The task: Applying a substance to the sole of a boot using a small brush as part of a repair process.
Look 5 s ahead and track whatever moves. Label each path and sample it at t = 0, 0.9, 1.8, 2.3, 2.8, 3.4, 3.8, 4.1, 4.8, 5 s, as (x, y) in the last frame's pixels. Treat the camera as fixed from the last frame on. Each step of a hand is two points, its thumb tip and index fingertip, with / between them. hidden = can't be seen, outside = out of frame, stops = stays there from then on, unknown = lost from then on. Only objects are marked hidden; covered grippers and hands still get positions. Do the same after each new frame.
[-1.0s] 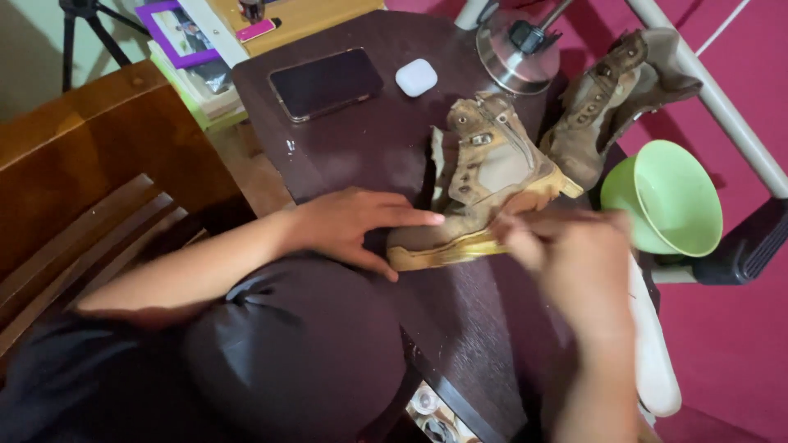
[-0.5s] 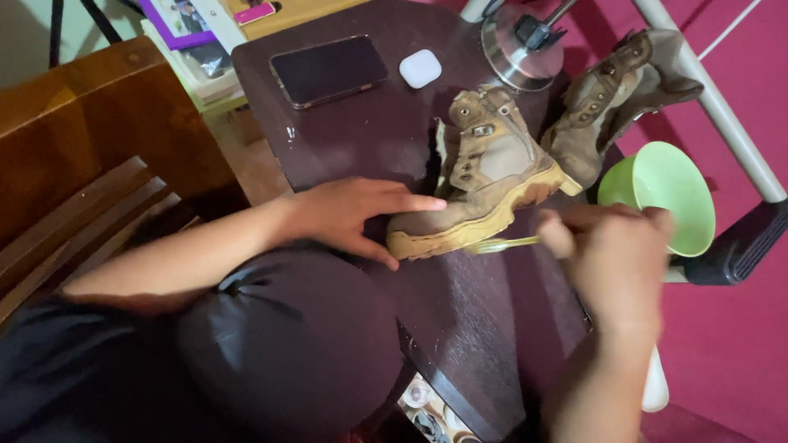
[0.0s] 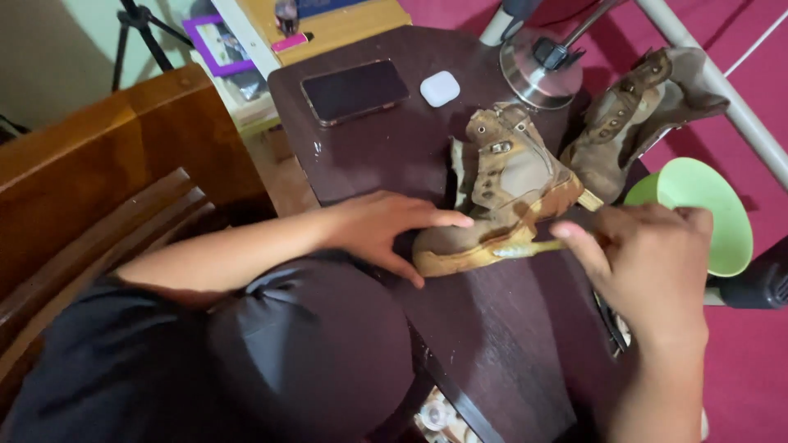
yellow toothbrush: (536, 247) (589, 326) (501, 246) (532, 247) (511, 297) (533, 290) (526, 296) (549, 266) (548, 251) (559, 248)
tan boot with yellow sole: (507, 197) (507, 198) (508, 192) (515, 199) (500, 198) (498, 201) (498, 200) (502, 201) (512, 198) (524, 195)
left hand: (423, 288)/(469, 222) (421, 289)/(473, 221) (420, 287)/(471, 222) (420, 286)/(473, 221) (419, 287)/(471, 238) (416, 291)/(471, 238) (415, 291)/(470, 238) (418, 290)/(471, 237) (448, 312)/(496, 220) (459, 314)/(513, 201)
right hand: (555, 231)/(604, 255) (658, 342)/(629, 307) (535, 252)/(506, 247) (585, 284)/(554, 251) (543, 348)/(537, 322) (550, 344)/(552, 319) (559, 351)/(548, 332) (573, 325)/(571, 298) (566, 301)/(565, 285) (571, 294)/(570, 280)

